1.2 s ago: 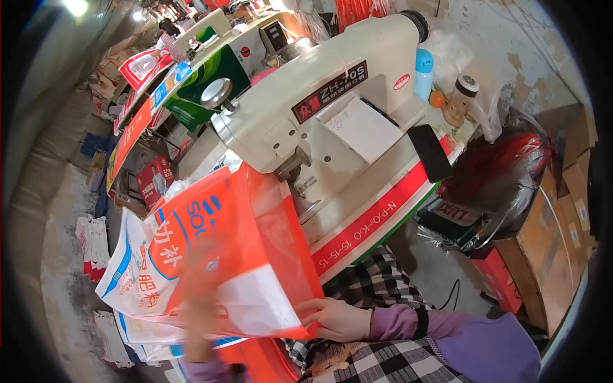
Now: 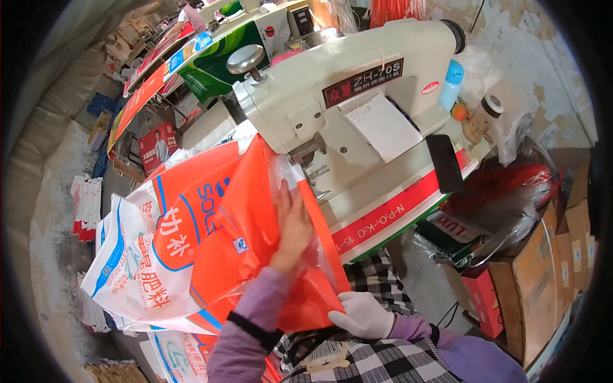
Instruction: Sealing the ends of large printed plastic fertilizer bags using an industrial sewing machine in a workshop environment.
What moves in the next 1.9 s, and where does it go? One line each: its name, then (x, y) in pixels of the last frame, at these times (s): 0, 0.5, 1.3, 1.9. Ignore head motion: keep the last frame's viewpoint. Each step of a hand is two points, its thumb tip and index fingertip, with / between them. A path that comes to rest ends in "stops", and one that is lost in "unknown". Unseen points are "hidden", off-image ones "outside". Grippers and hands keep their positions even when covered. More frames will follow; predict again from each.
orange and white printed fertilizer bag: (211, 244) (222, 215) (160, 268) (159, 299)
left hand: (309, 216)/(306, 192) (186, 299)/(176, 272) (172, 292)/(157, 270) (229, 372)/(237, 370)
right hand: (333, 316)/(347, 319) (329, 273)/(332, 267) (203, 181)/(211, 147) (213, 235)/(204, 231)

